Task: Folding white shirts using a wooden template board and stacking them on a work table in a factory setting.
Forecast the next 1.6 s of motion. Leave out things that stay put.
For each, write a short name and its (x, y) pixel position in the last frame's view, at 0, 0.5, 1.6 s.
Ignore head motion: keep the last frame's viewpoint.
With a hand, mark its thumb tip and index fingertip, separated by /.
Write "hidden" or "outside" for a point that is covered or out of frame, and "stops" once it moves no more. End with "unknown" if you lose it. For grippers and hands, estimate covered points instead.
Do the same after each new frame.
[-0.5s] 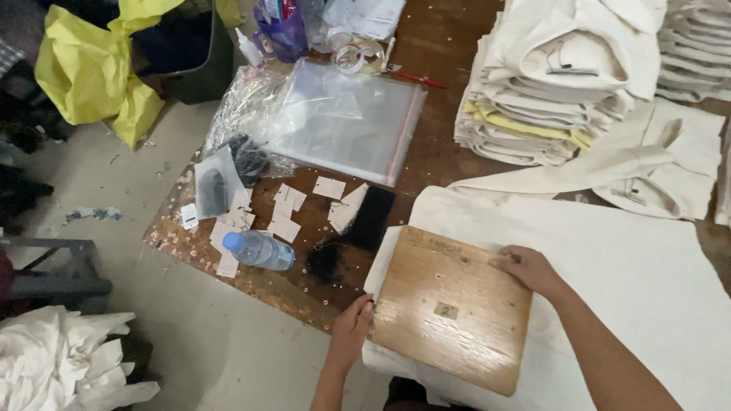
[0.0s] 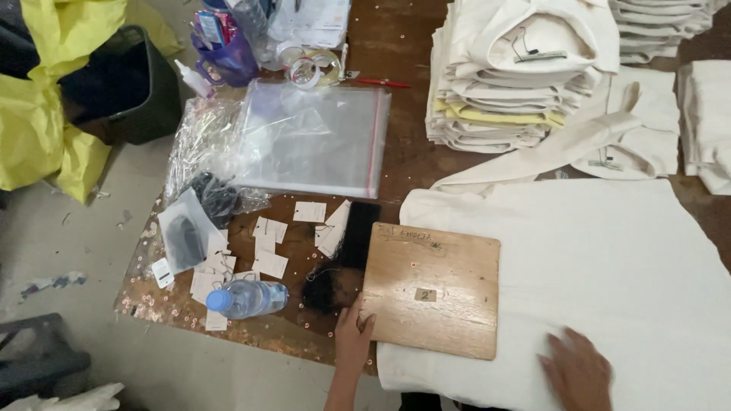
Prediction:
large white long-sleeved shirt: (560, 291) (560, 291) (621, 319)
left hand: (371, 315)/(359, 291) (376, 399)/(366, 375) (519, 380)/(521, 350)
right hand: (548, 355)/(555, 333) outside (529, 386)/(543, 358)

